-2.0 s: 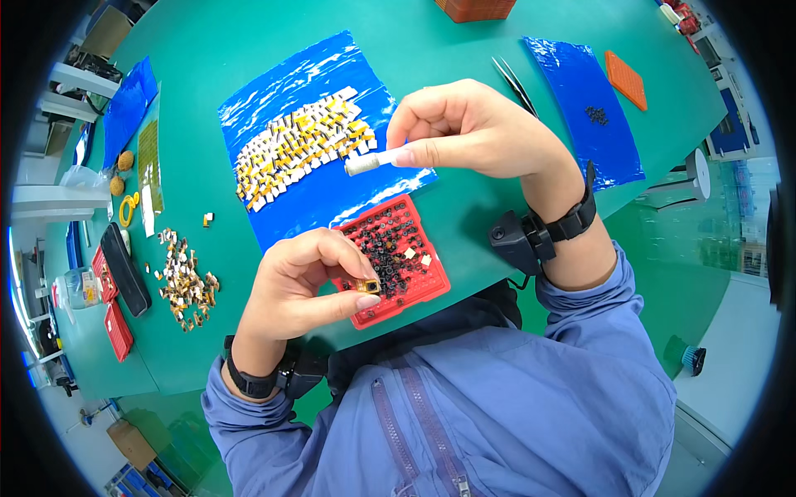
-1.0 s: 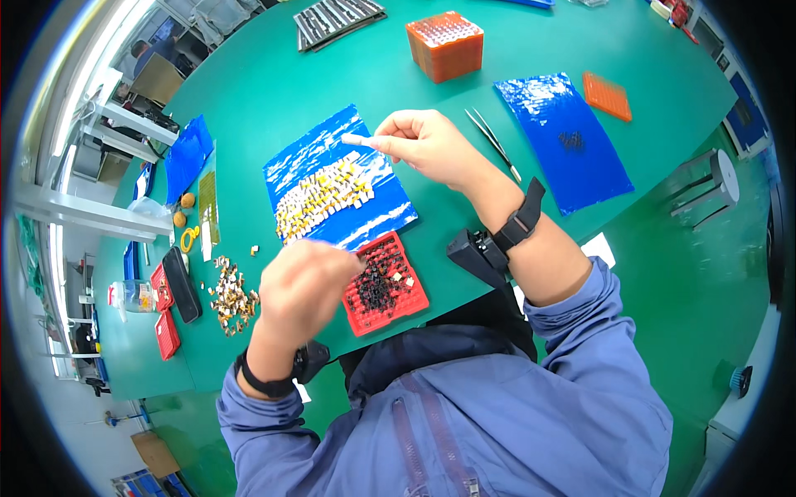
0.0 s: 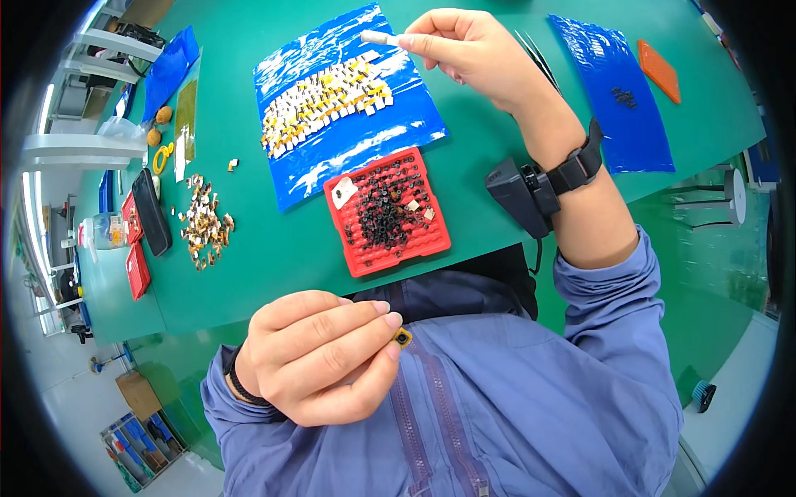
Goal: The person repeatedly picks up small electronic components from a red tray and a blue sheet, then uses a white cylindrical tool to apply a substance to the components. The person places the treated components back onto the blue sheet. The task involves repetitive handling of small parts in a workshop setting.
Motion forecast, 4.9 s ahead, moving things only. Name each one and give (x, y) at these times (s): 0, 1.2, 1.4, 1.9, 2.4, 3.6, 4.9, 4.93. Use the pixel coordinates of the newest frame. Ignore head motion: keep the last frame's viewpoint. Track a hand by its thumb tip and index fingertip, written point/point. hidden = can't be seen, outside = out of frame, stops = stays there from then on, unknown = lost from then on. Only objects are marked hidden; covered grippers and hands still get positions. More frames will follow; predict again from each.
white cylindrical tool: (388, 40) (385, 52) (390, 54) (400, 52) (402, 51) (378, 105) (367, 155) (370, 156)
small yellow and white electronic component: (402, 337) (362, 115) (369, 112) hidden hidden hidden hidden hidden
small yellow and white electronic component: hidden hidden hidden hidden hidden (222, 189) (336, 170) (339, 172)
left hand: (387, 341)/(386, 353) (356, 120)/(350, 115) (366, 118)/(356, 106) (241, 150)/(233, 138) (216, 187)/(213, 185) (217, 193)/(214, 187) (322, 162)/(320, 157) (324, 164)/(322, 159)
right hand: (404, 42)/(404, 52) (398, 57)/(405, 61) (404, 58)/(412, 61) (415, 54)/(422, 60) (419, 54)/(423, 60) (399, 102)/(403, 102) (382, 140)/(395, 157) (384, 144)/(395, 157)

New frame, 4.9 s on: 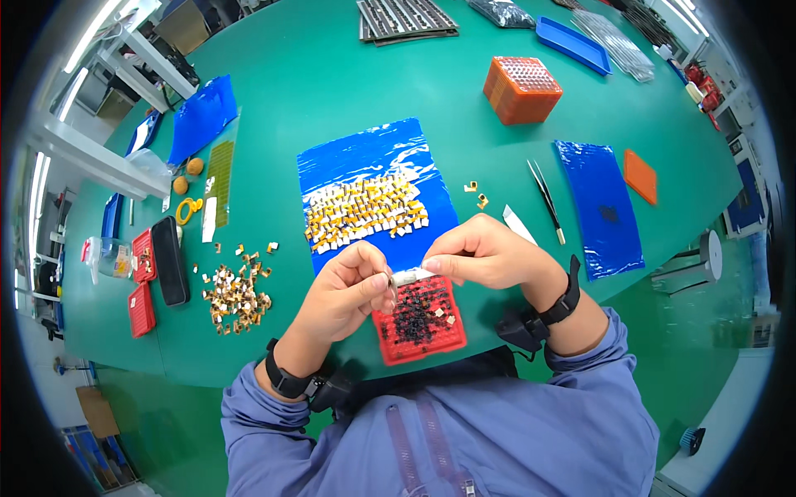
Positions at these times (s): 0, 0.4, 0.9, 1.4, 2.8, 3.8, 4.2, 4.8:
white cylindrical tool: (415, 273) (416, 279) (430, 280) (452, 271) (456, 278) (461, 281) (443, 251) (432, 235)
small yellow and white electronic component: (392, 285) (391, 288) (404, 289) (418, 288) (426, 297) (433, 301) (426, 306) (408, 313)
left hand: (380, 276)/(378, 271) (382, 281)/(379, 277) (397, 286)/(397, 281) (410, 281)/(411, 279) (417, 292)/(418, 290) (429, 299)/(426, 299) (421, 311)/(421, 303) (396, 318)/(404, 313)
right hand: (430, 268)/(433, 275) (431, 288)/(434, 283) (440, 275)/(443, 278) (456, 267)/(459, 273) (460, 274)/(460, 278) (466, 289)/(469, 277) (455, 255)/(466, 249) (443, 246)/(453, 243)

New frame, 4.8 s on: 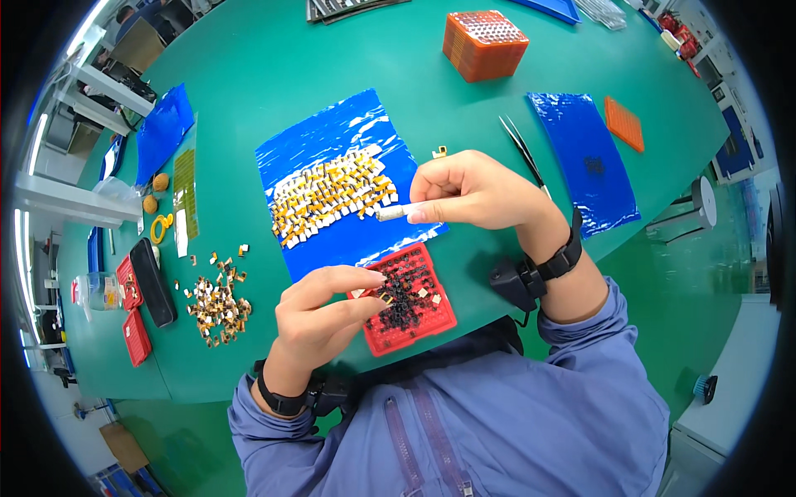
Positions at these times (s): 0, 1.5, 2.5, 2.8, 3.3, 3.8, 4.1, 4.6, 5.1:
white cylindrical tool: (400, 211) (397, 214) (366, 296) (441, 160) (455, 147) (456, 166) (425, 192) (401, 212) (385, 251)
small yellow and white electronic component: (387, 299) (400, 345) hidden hidden (458, 160) (459, 157) (460, 154) stops
small yellow and white electronic component: hidden hidden hidden hidden hidden hidden (234, 259) (293, 260) (342, 261)
left hand: (375, 306)/(381, 301) (392, 347)/(393, 352) (358, 292)/(347, 272) (365, 278)/(359, 257) (201, 261)/(203, 256) (242, 271)/(235, 264) (233, 264)/(229, 262) (286, 269)/(291, 260) (337, 255)/(339, 248)
right hand: (414, 221)/(426, 216) (409, 224)/(424, 217) (390, 289)/(386, 279) (456, 169)/(454, 159) (472, 152)/(474, 148) (455, 181)/(457, 168) (420, 212)/(419, 196) (408, 228)/(408, 221) (396, 240)/(422, 256)

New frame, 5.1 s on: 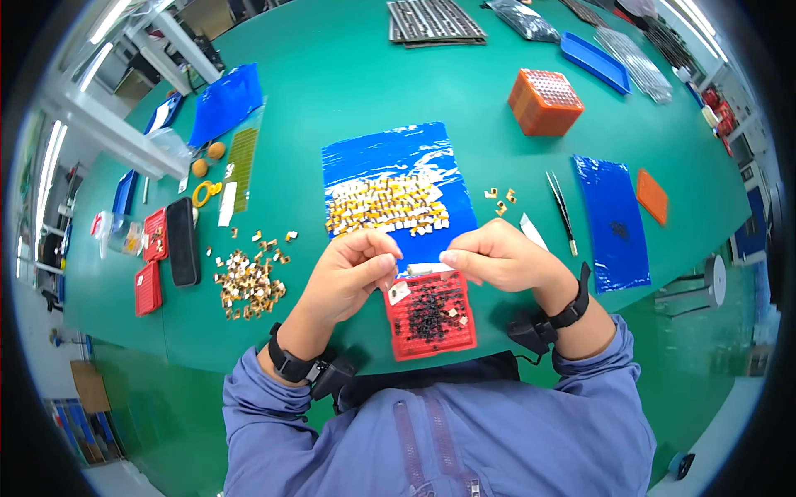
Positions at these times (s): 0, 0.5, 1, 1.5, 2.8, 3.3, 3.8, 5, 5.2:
white cylindrical tool: (432, 267) (440, 271) (436, 280) (442, 282) (445, 267) (443, 261) (443, 248) stops
small yellow and white electronic component: (393, 267) (405, 284) (407, 289) (408, 293) (423, 318) (423, 320) (411, 296) (417, 349) (417, 349)
left hand: (391, 261)/(393, 255) (395, 278)/(393, 273) (400, 282)/(395, 278) (401, 287)/(396, 283) (415, 324)/(414, 315) (412, 330)/(412, 321) (406, 307)/(405, 298) (409, 359)/(405, 356) (408, 358)/(404, 356)
right hand: (445, 259)/(461, 279) (445, 277)/(451, 275) (451, 283)/(456, 280) (453, 283)/(454, 277) (462, 271)/(464, 260) (460, 265)/(462, 255) (458, 252)/(461, 246) stops

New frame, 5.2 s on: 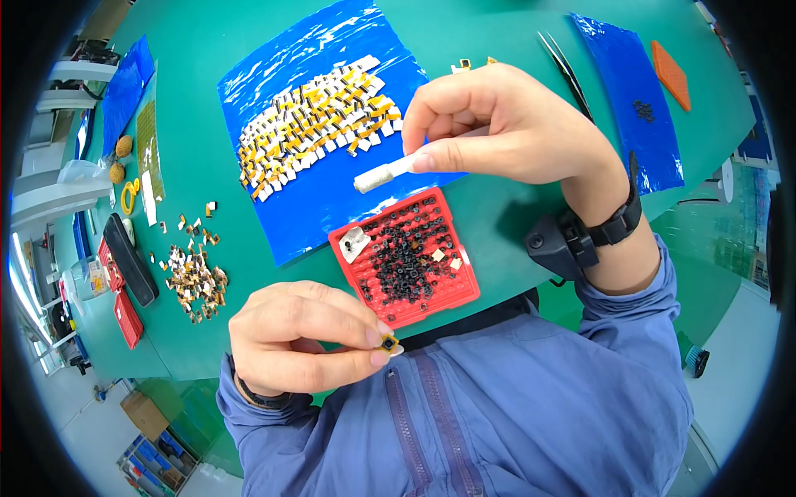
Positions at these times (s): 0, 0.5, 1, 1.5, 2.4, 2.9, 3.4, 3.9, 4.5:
white cylindrical tool: (391, 170) (390, 170) (391, 155) (384, 110) (377, 117) (387, 112) (389, 132) (388, 199) (385, 188)
small yellow and white electronic component: (391, 344) (392, 342) (364, 289) (334, 151) (352, 136) hidden hidden hidden hidden
small yellow and white electronic component: hidden hidden hidden hidden hidden hidden (199, 232) (349, 225) (343, 221)
left hand: (381, 360)/(373, 363) (382, 358)/(376, 361) (351, 281)/(345, 282) (326, 156)/(323, 153) (350, 141)/(337, 132) (207, 235)/(199, 232) (201, 241)/(194, 235) (341, 232)/(329, 208) (340, 235)/(315, 226)
right hand: (421, 170)/(426, 159) (421, 170)/(426, 158) (418, 150)/(426, 144) (407, 105)/(412, 107) (408, 113)/(412, 111) (414, 108)/(417, 111) (412, 132)/(416, 128) (415, 198)/(417, 195) (416, 193)/(417, 186)

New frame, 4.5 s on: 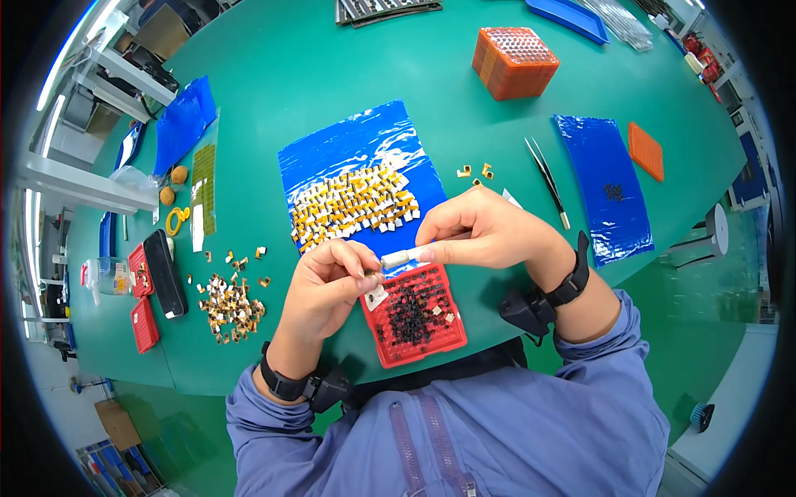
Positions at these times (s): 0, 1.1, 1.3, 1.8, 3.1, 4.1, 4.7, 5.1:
white cylindrical tool: (404, 256) (410, 274) (410, 273) (409, 276) (416, 288) (419, 256) (405, 214) (401, 217)
small yellow and white electronic component: (373, 275) (383, 290) (382, 288) (382, 290) (393, 304) (404, 316) (369, 226) (373, 222)
left hand: (369, 285)/(354, 276) (376, 289)/(370, 280) (376, 286)/(371, 281) (377, 289)/(370, 282) (386, 302)/(378, 295) (399, 322)/(391, 309) (366, 230)/(359, 224) (371, 224)/(364, 212)
right hand: (424, 260)/(425, 256) (426, 271)/(427, 264) (425, 273)/(428, 265) (425, 272)/(428, 267) (435, 289)/(434, 279) (432, 256)/(436, 247) (423, 218)/(424, 212) (420, 221)/(425, 214)

